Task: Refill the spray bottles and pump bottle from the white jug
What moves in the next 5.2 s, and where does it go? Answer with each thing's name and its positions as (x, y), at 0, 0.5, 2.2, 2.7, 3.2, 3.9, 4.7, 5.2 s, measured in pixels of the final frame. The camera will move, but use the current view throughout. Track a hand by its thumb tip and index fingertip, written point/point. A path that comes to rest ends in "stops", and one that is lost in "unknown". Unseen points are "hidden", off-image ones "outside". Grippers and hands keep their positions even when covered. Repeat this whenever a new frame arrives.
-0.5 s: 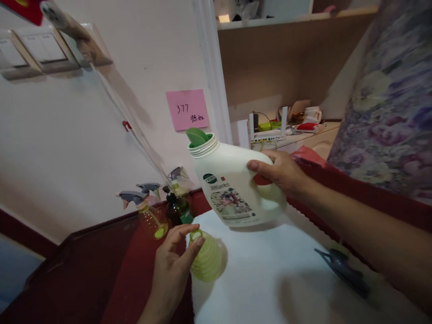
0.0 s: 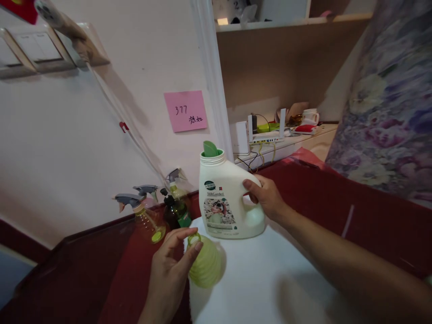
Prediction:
yellow ribbed spray bottle: (205, 261) (207, 259) (201, 276) (200, 275) (202, 273) (202, 274) (197, 276) (198, 274)
grey spray head with green trigger: (348, 274) (348, 274) hidden (231, 227) (191, 234) (187, 241) (182, 241) (182, 239)
left hand: (198, 240)/(194, 232) (201, 236)/(194, 227) (201, 248)/(199, 236) (204, 250)/(200, 238) (206, 253)/(196, 230) (208, 253)/(199, 238) (201, 242)/(195, 243) (207, 244)/(194, 238)
right hand: (243, 180)/(249, 188) (253, 191)/(252, 182) unknown

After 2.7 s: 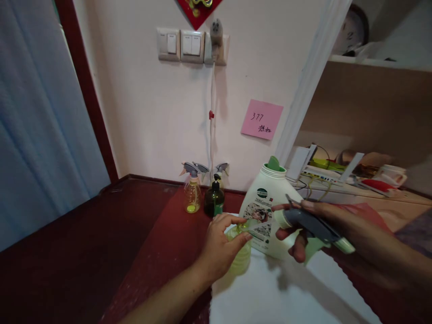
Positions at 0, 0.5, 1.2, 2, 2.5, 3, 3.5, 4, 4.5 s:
grey spray head with green trigger: (312, 226) (252, 215) (243, 219) (239, 217) stops
left hand: (248, 235)/(246, 224) (247, 239)/(242, 216) (249, 240)/(244, 224) (251, 227)/(241, 225) (257, 231)/(242, 221) (251, 231)/(245, 227) (249, 230)/(248, 234) (247, 229)/(248, 236) (249, 231)/(246, 231)
right hand: (302, 199)/(276, 210) (241, 217)/(249, 226) (240, 222)/(248, 229) (239, 219)/(245, 225) (240, 220)/(246, 226) stops

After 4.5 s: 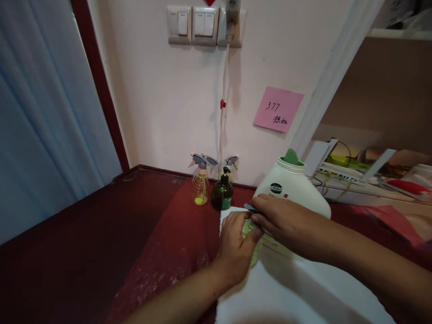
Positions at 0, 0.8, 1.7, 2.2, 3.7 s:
yellow ribbed spray bottle: (253, 246) (252, 244) (252, 245) (252, 244) (280, 270)
grey spray head with green trigger: (252, 209) (251, 209) (251, 209) (251, 210) (294, 232)
left hand: (260, 226)/(257, 225) (260, 226)/(257, 226) (262, 224)/(251, 219) (263, 224)/(254, 221) (218, 194)/(218, 194)
right hand: (253, 215)/(260, 222) (252, 215)/(260, 222) (253, 215)/(258, 222) (254, 215)/(259, 222) (269, 301)/(271, 243)

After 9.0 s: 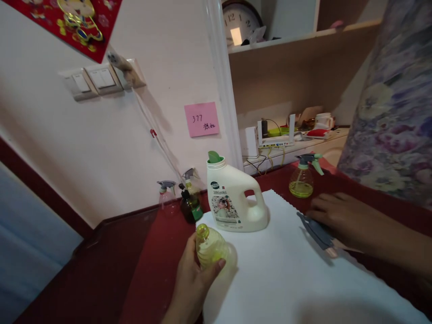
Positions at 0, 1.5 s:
left hand: (223, 255)/(207, 231) (224, 268)/(202, 230)
right hand: (325, 221)/(313, 226) (240, 187)/(247, 188)

